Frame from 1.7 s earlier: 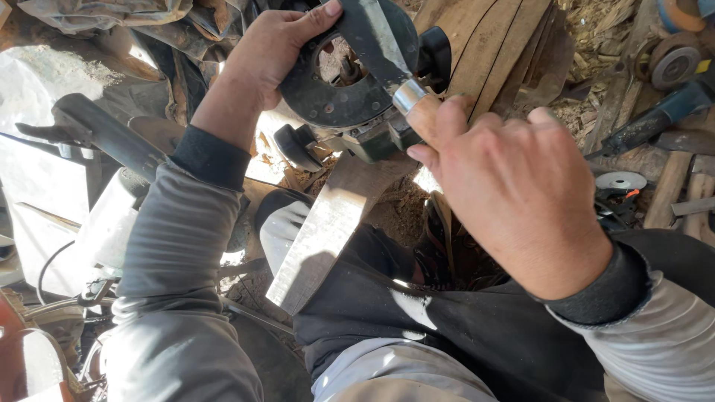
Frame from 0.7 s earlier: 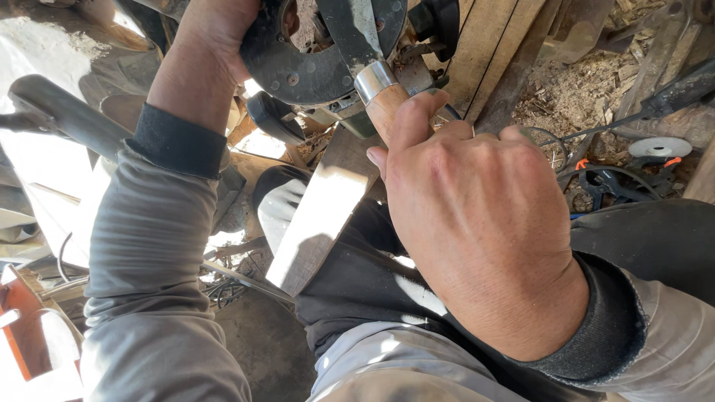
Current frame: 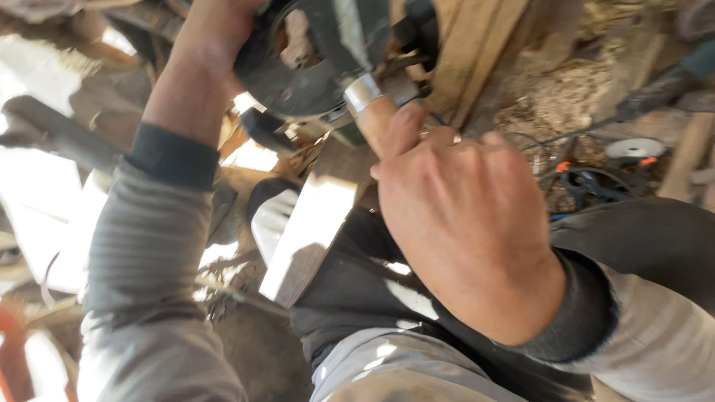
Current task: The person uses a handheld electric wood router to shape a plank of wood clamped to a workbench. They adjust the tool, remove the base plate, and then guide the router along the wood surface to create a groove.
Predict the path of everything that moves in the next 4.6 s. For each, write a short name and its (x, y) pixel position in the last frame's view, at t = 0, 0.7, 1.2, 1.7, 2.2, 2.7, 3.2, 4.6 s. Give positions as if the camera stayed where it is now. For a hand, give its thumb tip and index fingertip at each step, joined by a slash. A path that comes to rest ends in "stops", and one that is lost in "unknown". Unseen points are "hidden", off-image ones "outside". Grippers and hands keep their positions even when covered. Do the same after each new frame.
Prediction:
green electric wood router: (330, 61) (321, 78) (322, 81) (352, 189) (329, 154) (343, 61) (342, 43) (402, 34)
large curved knife with wooden handle: (357, 73) outside outside outside stops
left hand: outside outside/(290, 18) outside/(276, 12) (315, 166)/(323, 153) (285, 80)/(298, 88) outside outside (342, 45)/(345, 77)
right hand: (387, 159)/(417, 111) outside outside (483, 89)/(456, 98) (457, 127)/(421, 118) (442, 82)/(438, 65) (436, 20)/(429, 28) outside/(528, 11)

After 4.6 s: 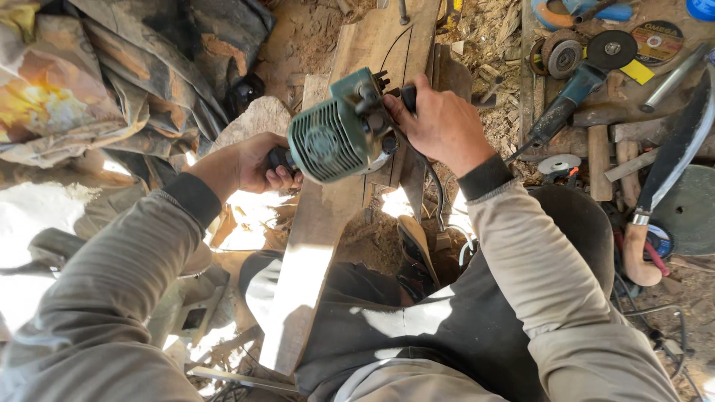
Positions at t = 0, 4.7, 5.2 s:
green electric wood router: (338, 132) hidden (362, 126)
black power cord: (436, 190) (449, 113) (515, 123)
right hand: (391, 101)/(421, 101) (610, 336)/(615, 341) (582, 315)/(600, 314)

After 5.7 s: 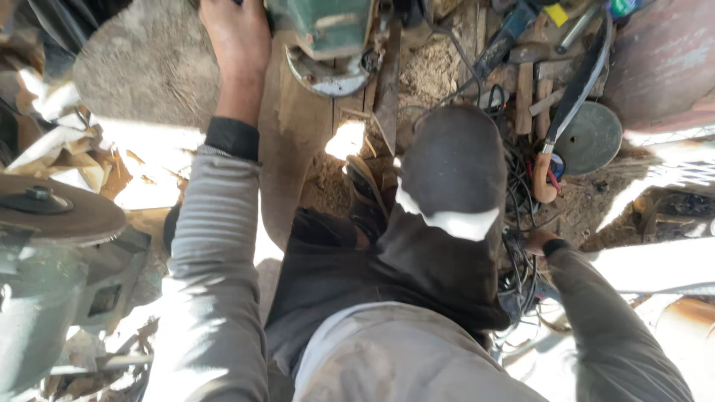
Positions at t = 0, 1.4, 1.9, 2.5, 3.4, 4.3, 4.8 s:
green electric wood router: (330, 33) outside outside outside outside outside outside
black power cord: (464, 58) (426, 119) stops
right hand: (512, 238)/(521, 238) outside outside outside outside outside outside

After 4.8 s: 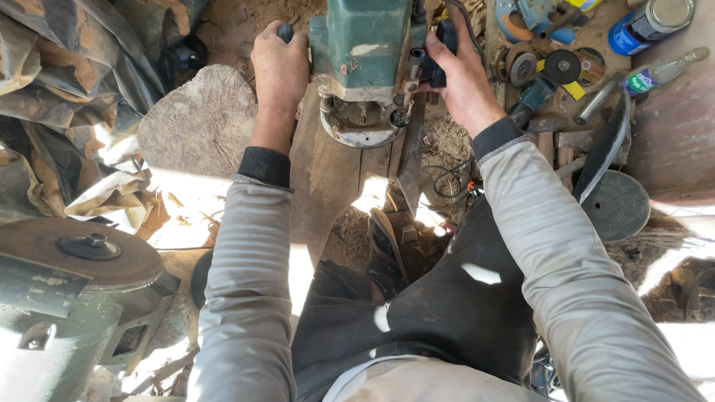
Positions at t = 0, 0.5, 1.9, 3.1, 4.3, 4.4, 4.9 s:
green electric wood router: (364, 61) (361, 61) (395, 57) (395, 75) (396, 82) stops
left hand: (298, 34)/(296, 47) (297, 49)/(289, 61) (331, 32)/(322, 36) (336, 37)/(333, 48) (337, 30)/(329, 48) stops
right hand: (434, 39)/(436, 14) (424, 53)/(419, 56) (466, 54)/(470, 50) (461, 62)/(460, 57) (467, 62)/(473, 64) (469, 55)/(475, 61) (467, 67)/(466, 66)

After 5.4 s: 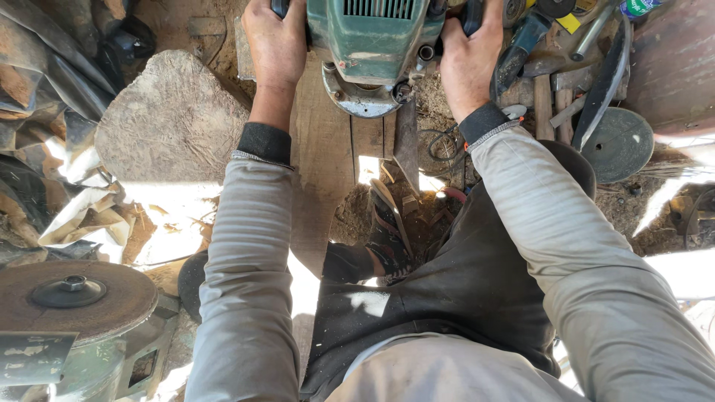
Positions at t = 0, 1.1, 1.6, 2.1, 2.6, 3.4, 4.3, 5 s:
green electric wood router: (374, 47) (362, 20) (365, 36) (354, 90) (350, 21) (318, 11) (300, 13) (299, 10)
black power cord: (442, 145) (442, 145) (442, 145) (442, 145) (442, 145) (442, 145) (410, 130) (431, 117)
left hand: outside/(295, 9) (289, 4)/(283, 11) (294, 24)/(293, 11) (277, 8)/(294, 2) unknown
right hand: (454, 22)/(463, 3) (441, 20)/(451, 8) (441, 35)/(464, 4) (462, 72)/(507, 6) (418, 57)/outside (385, 40)/outside (425, 127)/(432, 145) (416, 40)/(423, 7)

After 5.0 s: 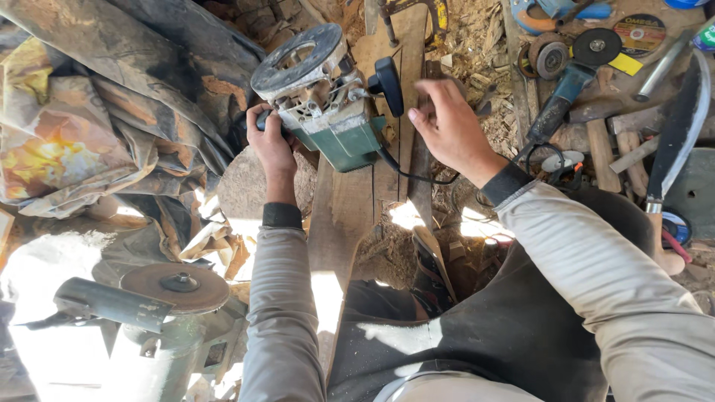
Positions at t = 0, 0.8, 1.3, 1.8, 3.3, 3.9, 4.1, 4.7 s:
green electric wood router: (326, 103) (324, 101) (325, 99) (311, 110) (357, 128) (360, 128) (367, 123) (365, 113)
left hand: (275, 109)/(271, 103) (276, 108)/(273, 101) (277, 103)/(275, 99) (265, 119)/(259, 102) (313, 148)/(317, 146) (304, 149)/(297, 145) (375, 132)/(315, 104) (403, 97)/(358, 64)
right hand: (410, 114)/(416, 88) (374, 98)/(373, 87) (377, 105)/(374, 79) (383, 114)/(376, 88) (403, 146)/(406, 138) (405, 144)/(412, 139) (407, 145)/(412, 140) (415, 118)/(420, 116)

